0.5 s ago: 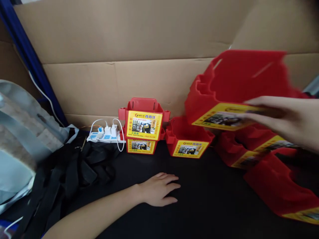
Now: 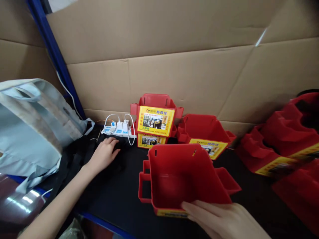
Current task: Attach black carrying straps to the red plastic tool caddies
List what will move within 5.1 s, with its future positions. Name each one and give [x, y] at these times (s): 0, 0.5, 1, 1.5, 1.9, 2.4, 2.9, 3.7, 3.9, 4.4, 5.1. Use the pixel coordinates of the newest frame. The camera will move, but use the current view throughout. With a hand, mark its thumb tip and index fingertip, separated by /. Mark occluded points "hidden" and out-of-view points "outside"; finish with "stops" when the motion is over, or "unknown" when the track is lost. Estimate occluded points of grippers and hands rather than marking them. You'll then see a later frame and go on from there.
red plastic tool caddy with yellow label: [218, 134] [169, 188] stops
black carrying strap with metal rings: hidden [94, 114] [169, 117] [197, 124] [267, 151] [198, 133] [201, 128] [216, 149] [209, 135] [200, 129] [181, 145]
left hand: [119, 151]/[121, 145] [102, 108]/[99, 108] [142, 145]/[147, 129] [105, 121]/[107, 124] [158, 132]/[160, 132] [192, 125]/[193, 121] [126, 144]/[120, 154] [123, 153]/[130, 149] [173, 143]/[173, 130] [179, 132]/[171, 133] [177, 156]/[175, 145]

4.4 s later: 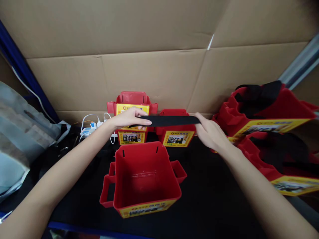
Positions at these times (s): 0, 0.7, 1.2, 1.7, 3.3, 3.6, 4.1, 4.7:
red plastic tool caddy with yellow label: [144, 179] [144, 179] [134, 172] [134, 174] [143, 172] [148, 177] [148, 172] [148, 171]
black carrying strap with metal rings: [169, 121] [155, 137] [162, 141] hidden [125, 156] [156, 150] [146, 177] [154, 178]
left hand: [151, 124]/[145, 127] [151, 147]/[150, 137] [141, 150]/[144, 149] [141, 150]/[142, 150] [84, 156]/[87, 163] [157, 154]/[152, 147] [132, 177]/[140, 190] [144, 176]/[143, 184]
right hand: [195, 123]/[188, 120] [163, 136]/[156, 135] [159, 144]/[153, 145] unknown

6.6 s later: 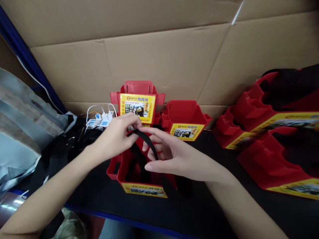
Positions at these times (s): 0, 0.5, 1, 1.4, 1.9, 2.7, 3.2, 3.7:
red plastic tool caddy with yellow label: [145, 172] [145, 172] [145, 172] [145, 172] [145, 172] [145, 172] [128, 156] [145, 157]
black carrying strap with metal rings: [150, 149] [156, 145] [136, 146] [141, 138] [141, 140] [135, 141] [140, 153] [128, 167]
left hand: [133, 132]/[140, 130] [120, 127]/[121, 131] [130, 132]/[124, 133] [123, 130]/[126, 129] [131, 134]/[133, 132] [125, 131]/[129, 134] [128, 133]/[132, 139] [121, 139]/[125, 139]
right hand: [149, 162]/[138, 132] [181, 160]/[158, 169] [145, 129]/[133, 119] [154, 146]/[142, 136] [138, 142]/[137, 139] [138, 141]/[142, 152] [136, 134]/[138, 136] [148, 135]/[141, 137]

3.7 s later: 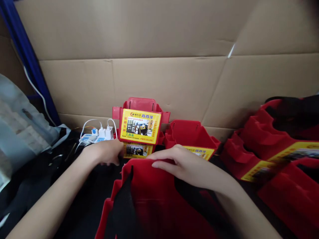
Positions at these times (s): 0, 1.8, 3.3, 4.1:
red plastic tool caddy with yellow label: [162, 202] [171, 221] [163, 214] outside
black carrying strap with metal rings: [125, 202] [141, 194] [124, 155] [68, 139]
left hand: [119, 161]/[123, 161] [113, 153]/[118, 155] [111, 144]/[104, 154] [46, 52]/[79, 78]
right hand: [156, 160]/[145, 161] [161, 167]/[150, 167] [159, 169]/[156, 168] [159, 192]/[147, 171]

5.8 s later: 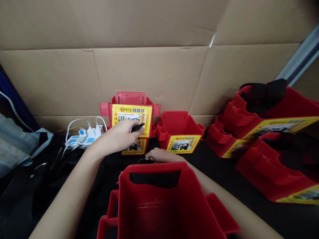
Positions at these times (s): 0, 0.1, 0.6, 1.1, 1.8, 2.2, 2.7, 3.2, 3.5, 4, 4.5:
black carrying strap with metal rings: [152, 178] [152, 178] [163, 149] [149, 115] [167, 132] [160, 170] [163, 158] [161, 146] [153, 150] [157, 140] [155, 144]
left hand: [146, 129]/[143, 133] [145, 130]/[141, 132] [166, 144]/[157, 145] [147, 118]/[142, 126] [164, 128]/[156, 137] unknown
right hand: [149, 158]/[151, 160] [150, 157]/[154, 159] [164, 129]/[168, 130] [184, 113]/[182, 116] [175, 122]/[166, 114] [161, 155]/[141, 148] [165, 122]/[163, 139] [176, 112]/[173, 110] [165, 127]/[164, 128] [160, 127]/[154, 125] [159, 127]/[152, 120]

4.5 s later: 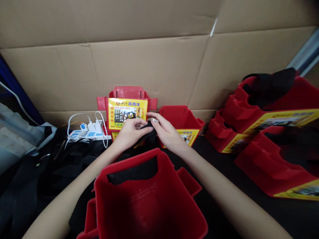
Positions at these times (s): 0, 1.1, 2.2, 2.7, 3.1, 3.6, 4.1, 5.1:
black carrying strap with metal rings: [149, 136] [149, 138] [150, 139] [149, 137] [150, 137] [153, 140] [151, 138] [167, 125]
left hand: [153, 128]/[150, 127] [154, 127]/[146, 132] [156, 127]/[155, 122] [155, 130]/[156, 118] [156, 130]/[158, 123] [160, 133]/[157, 130] [157, 137]/[154, 134] [153, 142]/[149, 139]
right hand: [153, 120]/[146, 113] [158, 121]/[152, 118] [156, 129]/[152, 123] [158, 120]/[154, 117] [151, 126]/[147, 122] [156, 123]/[152, 124] [159, 123]/[154, 125] [185, 101]/[184, 93]

